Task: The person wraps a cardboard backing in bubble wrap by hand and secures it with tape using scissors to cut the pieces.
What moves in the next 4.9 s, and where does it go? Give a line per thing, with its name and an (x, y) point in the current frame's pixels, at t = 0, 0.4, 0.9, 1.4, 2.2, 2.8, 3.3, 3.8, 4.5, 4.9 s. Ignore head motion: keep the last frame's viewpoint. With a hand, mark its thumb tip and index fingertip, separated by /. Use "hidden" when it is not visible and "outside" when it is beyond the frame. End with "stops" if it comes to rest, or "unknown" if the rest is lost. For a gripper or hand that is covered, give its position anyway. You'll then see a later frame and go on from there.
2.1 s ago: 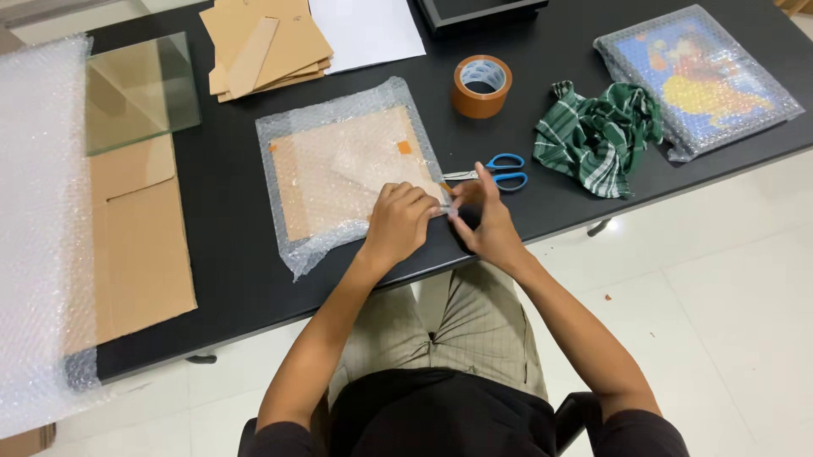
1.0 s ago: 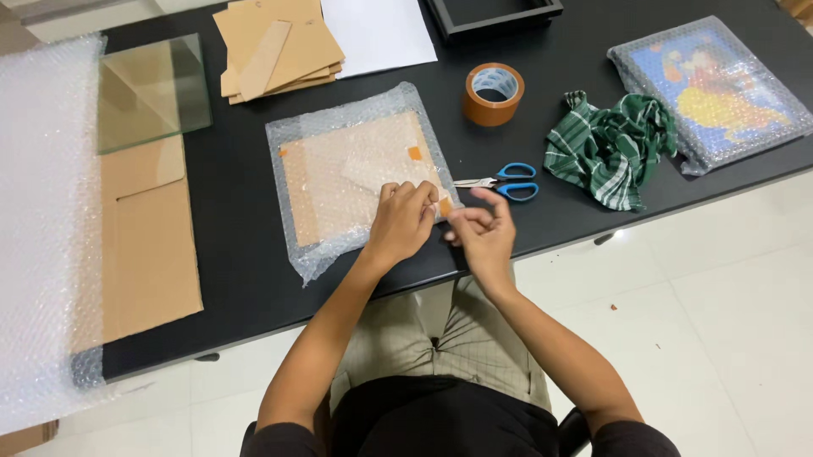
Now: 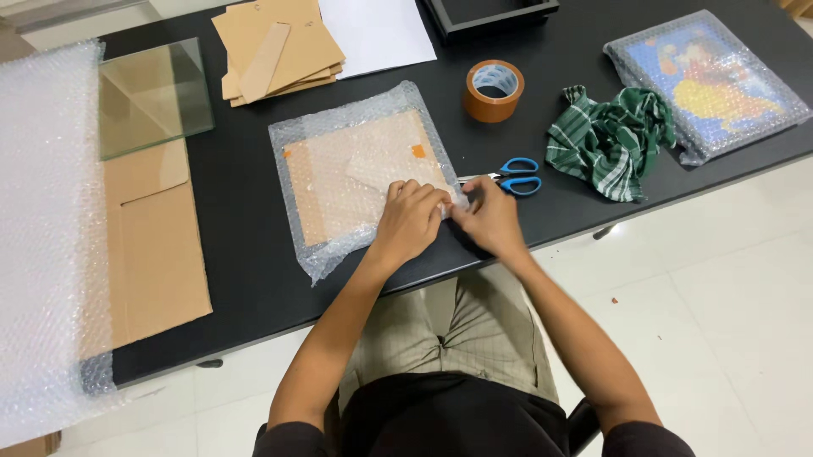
roll of brown packing tape: (493, 90) (493, 90) (493, 90) (493, 90) (493, 90) (493, 90) (494, 89) (494, 96) (363, 100) (300, 119)
left hand: (436, 205)/(449, 203) (436, 209)/(436, 191) (438, 213)/(437, 202) (429, 218)/(426, 210) (360, 225)/(362, 193) (378, 181)/(378, 151) (414, 126)/(429, 105) (472, 128)/(462, 83) (377, 137)/(337, 70) (321, 149)/(267, 98)
right hand: (452, 210)/(465, 193) (453, 207)/(446, 205) (451, 200)/(445, 192) (453, 208)/(448, 198) (366, 252)/(367, 187) (374, 185)/(389, 145) (483, 106)/(478, 86) (498, 105)/(503, 95) (388, 109)/(398, 49) (321, 122)/(312, 109)

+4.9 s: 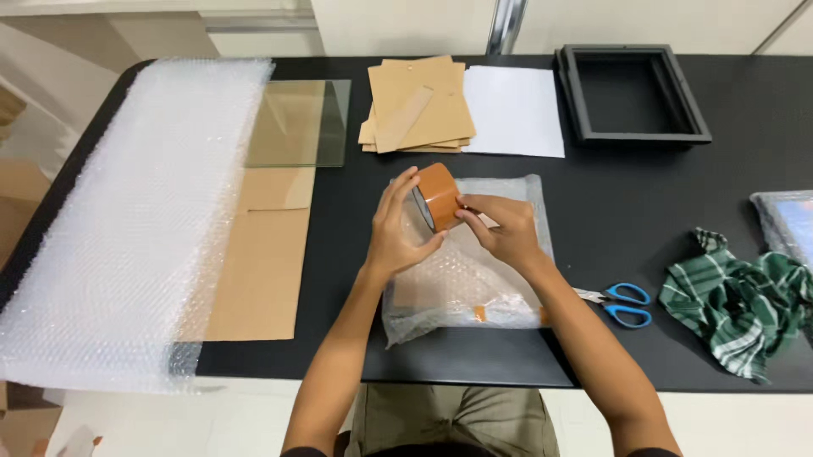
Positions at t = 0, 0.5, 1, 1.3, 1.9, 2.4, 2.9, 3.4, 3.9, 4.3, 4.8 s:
roll of brown packing tape: (437, 197) (441, 211) (450, 221) (456, 222) (625, 269) stops
blue-handled scissors: (608, 301) (608, 301) (608, 301) (608, 301) (608, 301) (608, 301) (613, 307) (711, 332) (679, 275) stops
left hand: (448, 232)/(419, 176) (449, 244)/(432, 190) (452, 244)/(444, 187) (456, 213)/(454, 212) (640, 253)/(634, 247) (635, 256)/(646, 240) (637, 248)/(635, 249) (622, 268)/(635, 241) (621, 278)/(641, 246) stops
right hand: (457, 209)/(456, 196) (465, 216)/(461, 214) (468, 216)/(470, 220) (469, 217)/(470, 220) (660, 263)/(655, 261) (665, 255)/(661, 255) (632, 318)/(633, 306) (730, 362)/(726, 332) (695, 300)/(696, 262) (692, 288)/(687, 257) (694, 282)/(687, 261)

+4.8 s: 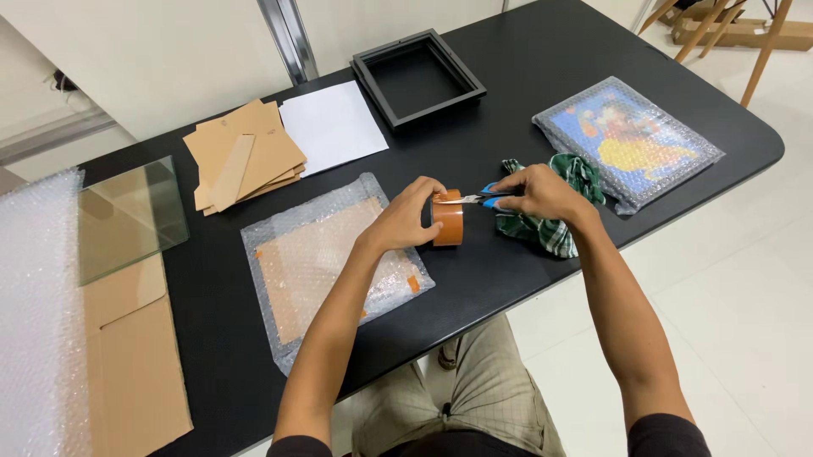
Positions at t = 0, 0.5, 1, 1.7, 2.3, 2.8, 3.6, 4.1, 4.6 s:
roll of brown packing tape: (446, 217) (445, 216) (445, 218) (445, 217) (445, 218) (444, 212) (443, 211) (453, 193) (449, 189)
blue-handled scissors: (480, 198) (476, 199) (485, 202) (484, 199) (488, 199) (471, 209) (464, 216) (435, 203) (346, 221)
small piece of brown tape: hidden hidden hidden hidden hidden (440, 171) (427, 162) (373, 182) (289, 199)
left hand: (442, 226)/(447, 195) (440, 223)/(445, 194) (440, 227)/(444, 196) (441, 226)/(444, 195) (441, 224)/(444, 192) (442, 208)/(432, 174) (422, 178)/(422, 166) (365, 193)/(367, 188) (288, 212)/(273, 200)
right hand: (492, 203)/(482, 189) (492, 218)/(486, 188) (502, 217)/(490, 195) (496, 211)/(489, 190) (504, 216)/(500, 185) (448, 222)/(461, 212) (448, 218)/(463, 211) (446, 217)/(449, 193) (344, 234)/(351, 229)

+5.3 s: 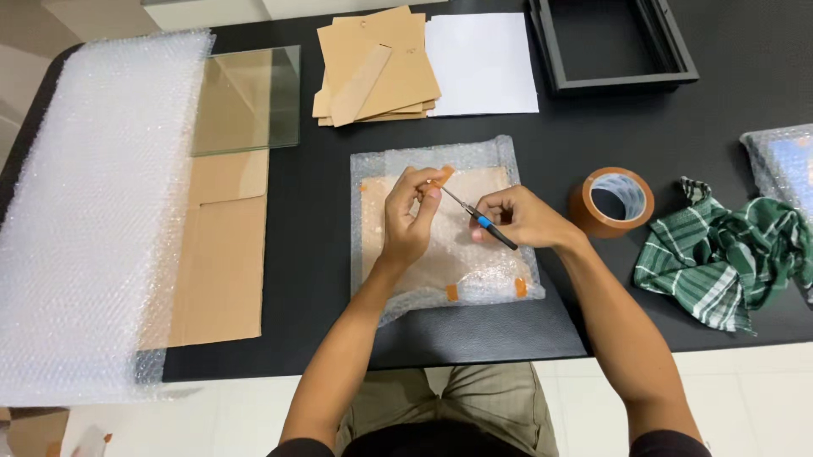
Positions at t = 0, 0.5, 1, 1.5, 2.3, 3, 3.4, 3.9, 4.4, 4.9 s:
blue-handled scissors: (479, 217) (482, 216) (483, 216) (477, 216) (539, 159) (543, 168) stops
small piece of brown tape: (445, 174) (450, 181) (450, 180) (446, 182) (434, 173) (460, 189) (476, 186) (409, 242) (341, 300) (349, 278)
small piece of brown tape: hidden hidden (437, 193) hidden hidden (447, 213) (434, 215) hidden hidden hidden
left hand: (438, 187)/(447, 173) (444, 192)/(453, 176) (436, 194)/(437, 162) (439, 184)/(444, 180) (427, 182)/(431, 176) (449, 200)/(457, 186) (433, 198)/(430, 170) (376, 356)/(357, 300) (347, 315)/(334, 315) (344, 299)/(340, 306)
right hand: (469, 238)/(479, 235) (475, 236)/(488, 235) (476, 236)/(494, 236) (474, 234)/(493, 236) (534, 183)/(554, 194) (477, 189)/(476, 184) (485, 180)/(484, 179) (377, 318)/(369, 299) (366, 319)/(358, 292) (372, 304)/(364, 269)

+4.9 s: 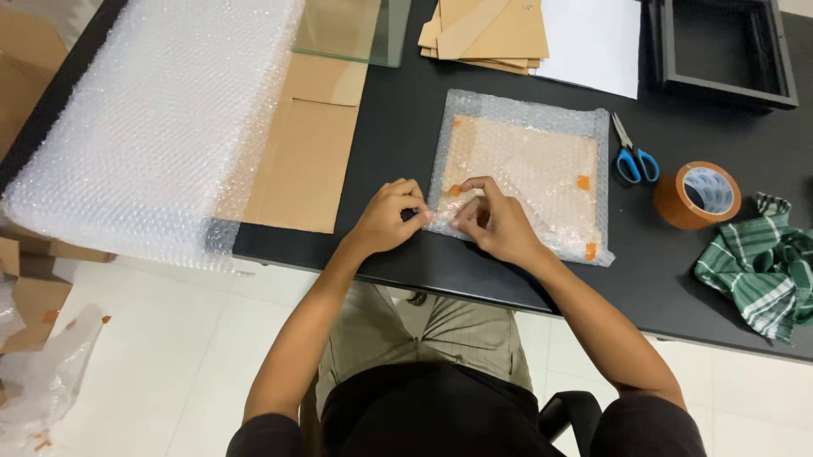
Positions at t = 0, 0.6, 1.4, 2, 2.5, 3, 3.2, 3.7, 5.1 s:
small piece of brown tape: (591, 251) (591, 251) (591, 251) (591, 251) (591, 251) (591, 251) (591, 251) (591, 251) (449, 254)
small piece of brown tape: (455, 190) (446, 204) (443, 206) (441, 208) hidden hidden hidden (463, 209) hidden
small piece of brown tape: hidden hidden hidden hidden hidden (479, 160) (514, 164) (587, 184) hidden
left hand: (434, 215)/(425, 221) (435, 211)/(423, 216) (434, 207)/(419, 216) (434, 208)/(421, 218) (434, 209)/(418, 218) (478, 177)/(495, 173) (512, 199)/(528, 183) (566, 231)/(584, 220) (485, 175)/(472, 128)
right hand: (458, 226)/(461, 191) (454, 203)/(451, 205) (453, 208)/(450, 207) (452, 210)/(454, 212) (445, 210)/(448, 210) (495, 173)/(497, 156) (524, 184)/(527, 155) (590, 184)/(584, 181) (586, 172)/(614, 122)

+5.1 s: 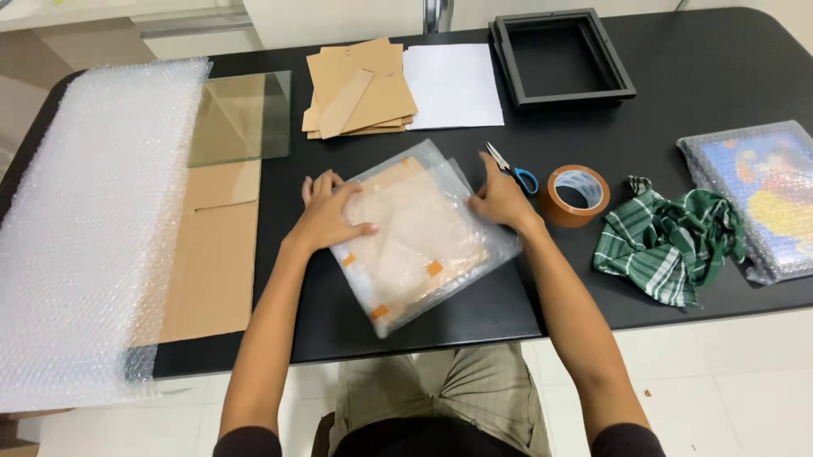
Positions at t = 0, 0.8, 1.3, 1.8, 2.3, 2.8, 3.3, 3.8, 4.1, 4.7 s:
bubble-wrapped frame with cardboard backing: (417, 235) (424, 221) (416, 217) (410, 194) (405, 194) stops
small piece of brown tape: (379, 311) (350, 263) (332, 232) (348, 139) stops
small piece of brown tape: hidden hidden (393, 143) (460, 137) stops
small piece of brown tape: hidden hidden hidden hidden (404, 214) (398, 221) (393, 244) (415, 204) (412, 194) (414, 238)
left hand: (380, 233)/(360, 193) (445, 214)/(425, 169) (427, 310)/(451, 243) (325, 234)/(320, 182) (409, 265)/(400, 251) (403, 248)/(396, 243) (399, 248)/(390, 252) (409, 251)/(407, 236) (404, 236)/(404, 238) (406, 237)/(404, 236)
right hand: (469, 204)/(479, 155) (457, 164)/(465, 124) (461, 159)/(477, 125) (466, 175)/(501, 147) (419, 265)/(407, 213) (416, 246)/(404, 227) (416, 252)/(401, 245) (411, 242)/(411, 203) (414, 241)/(414, 196) (422, 238)/(419, 235)

